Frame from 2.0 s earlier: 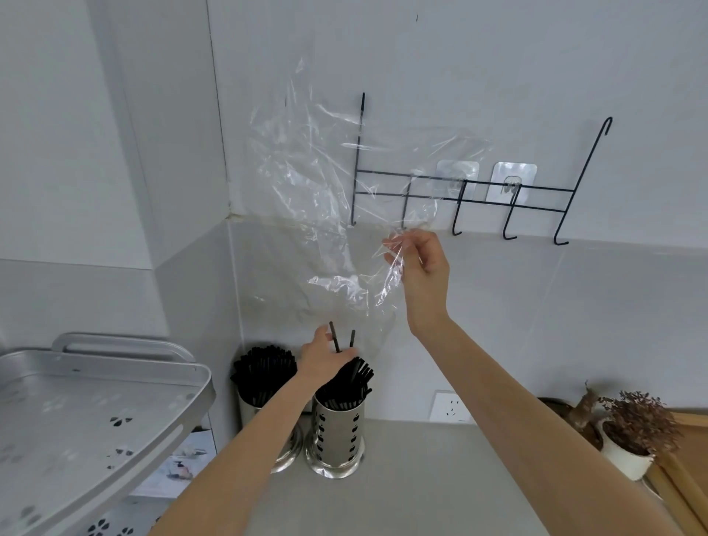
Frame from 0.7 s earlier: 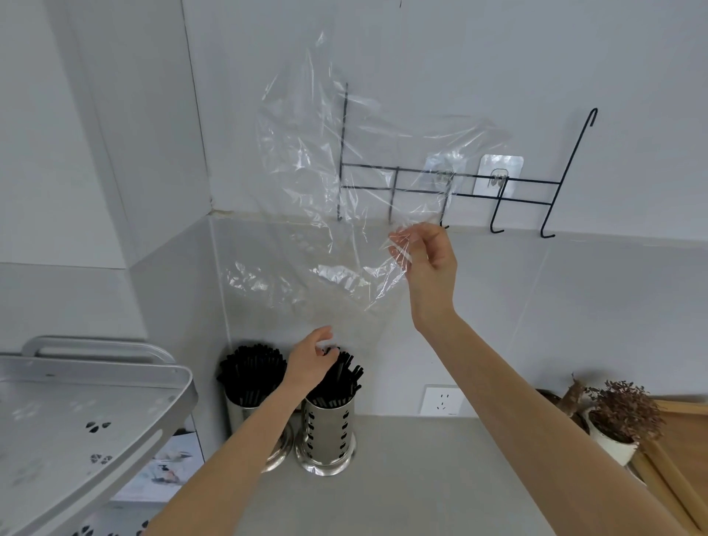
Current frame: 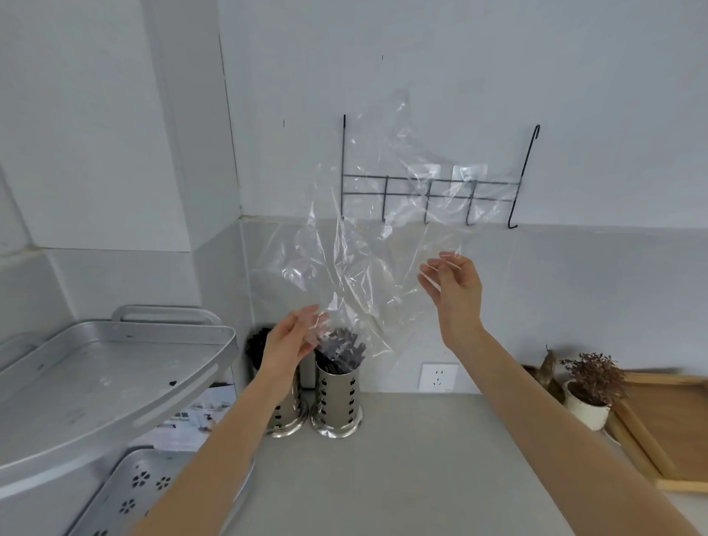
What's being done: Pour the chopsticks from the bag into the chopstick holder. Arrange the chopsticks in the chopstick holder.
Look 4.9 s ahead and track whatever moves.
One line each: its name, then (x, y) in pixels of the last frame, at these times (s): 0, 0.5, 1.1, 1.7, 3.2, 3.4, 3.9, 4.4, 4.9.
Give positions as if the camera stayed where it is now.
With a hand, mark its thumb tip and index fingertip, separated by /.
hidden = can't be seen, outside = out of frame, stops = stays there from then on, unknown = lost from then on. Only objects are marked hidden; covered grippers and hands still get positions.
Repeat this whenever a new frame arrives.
clear plastic bag: (371, 243) (366, 366) (353, 476) outside stops
left hand: (313, 313)/(323, 305) (302, 454)/(311, 445) outside outside (299, 376)/(300, 355) (317, 346)/(316, 329) (333, 350)/(337, 341) (338, 347)/(335, 325) (336, 344)/(332, 329)
right hand: (441, 269)/(439, 258) (427, 393)/(425, 378) (404, 483)/(395, 462) (400, 529)/(397, 506) (356, 370)/(365, 351) (361, 358)/(367, 342) (352, 354)/(350, 343) (351, 347)/(345, 337) (345, 344)/(344, 327)

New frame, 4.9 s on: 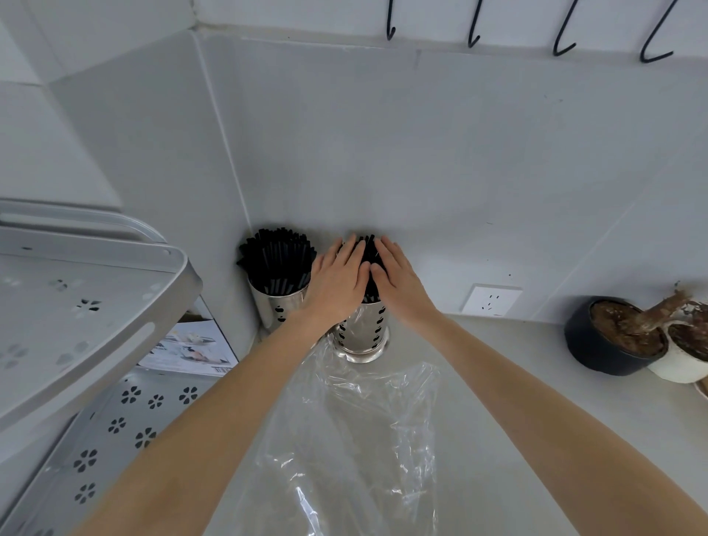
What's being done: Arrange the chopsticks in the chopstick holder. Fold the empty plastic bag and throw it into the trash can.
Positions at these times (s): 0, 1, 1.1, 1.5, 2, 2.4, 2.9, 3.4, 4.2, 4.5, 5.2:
clear plastic bag: (348, 453) (348, 453) (348, 453) (348, 453) (348, 453) (358, 494) (362, 498) (377, 515) outside (363, 521) (362, 516)
left hand: (363, 261)/(358, 237) (323, 341)/(325, 314) (318, 364)/(314, 330) (302, 427)/(290, 390) (291, 412)/(291, 403) (313, 356)/(314, 354) (295, 357)/(296, 354) (294, 444)/(283, 438) outside outside (244, 508)/(249, 456)
right hand: (376, 262)/(376, 236) (407, 333)/(402, 296) (411, 352)/(406, 314) (427, 416)/(433, 380) (436, 397)/(437, 381) (436, 376)/(436, 368) (459, 378)/(455, 380) (480, 440)/(459, 456) (471, 517)/(464, 513) (464, 531)/(464, 523) outside/(480, 483)

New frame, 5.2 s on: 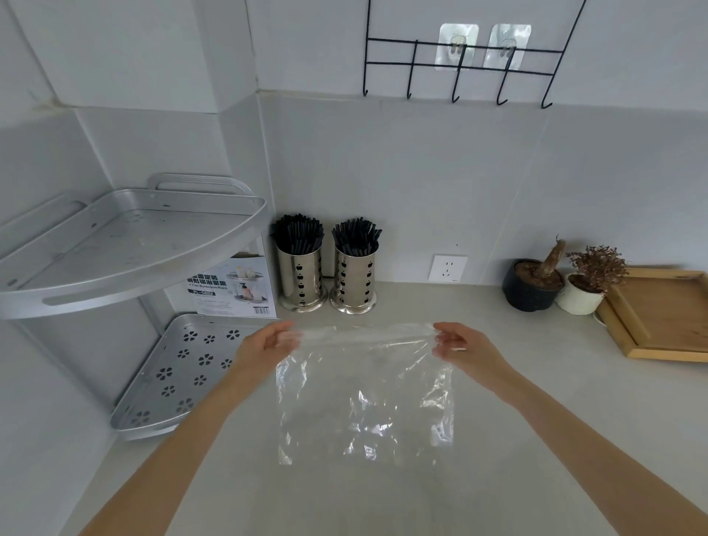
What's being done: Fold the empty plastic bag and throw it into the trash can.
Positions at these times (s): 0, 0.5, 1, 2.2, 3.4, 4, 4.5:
clear plastic bag: (365, 392) (364, 353) (348, 373) (379, 358) (368, 353) (362, 366) (356, 353)
left hand: (297, 340)/(296, 321) (299, 302)/(302, 311) (312, 300)/(317, 309) (345, 359)/(342, 348) (316, 343)/(322, 324) (312, 325)/(316, 324) (308, 311)/(310, 311)
right hand: (434, 347)/(432, 327) (443, 317)/(444, 321) (395, 337)/(396, 310) (416, 337)/(411, 336) (413, 342)/(412, 323) (418, 326)/(416, 327) (412, 316)/(409, 314)

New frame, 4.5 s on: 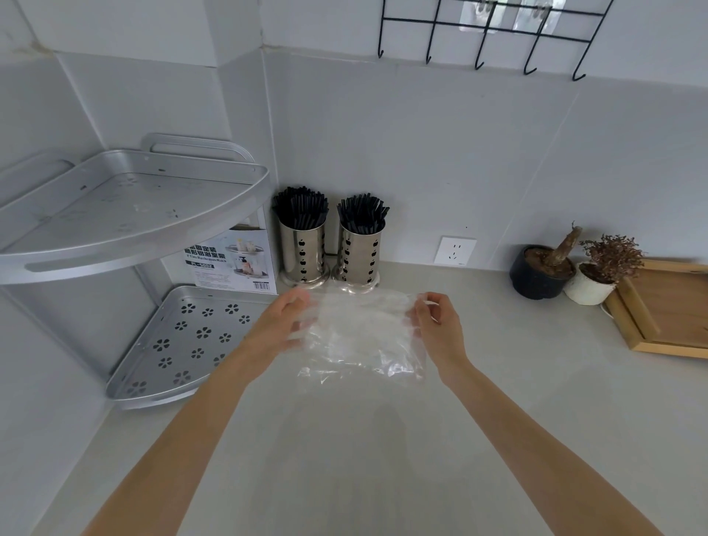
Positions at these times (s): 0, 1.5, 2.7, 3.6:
clear plastic bag: (360, 335) (267, 422) outside outside
left hand: (311, 289)/(313, 289) (227, 434)/(219, 415) outside outside
right hand: (419, 300)/(416, 296) (312, 398)/(308, 383) outside outside

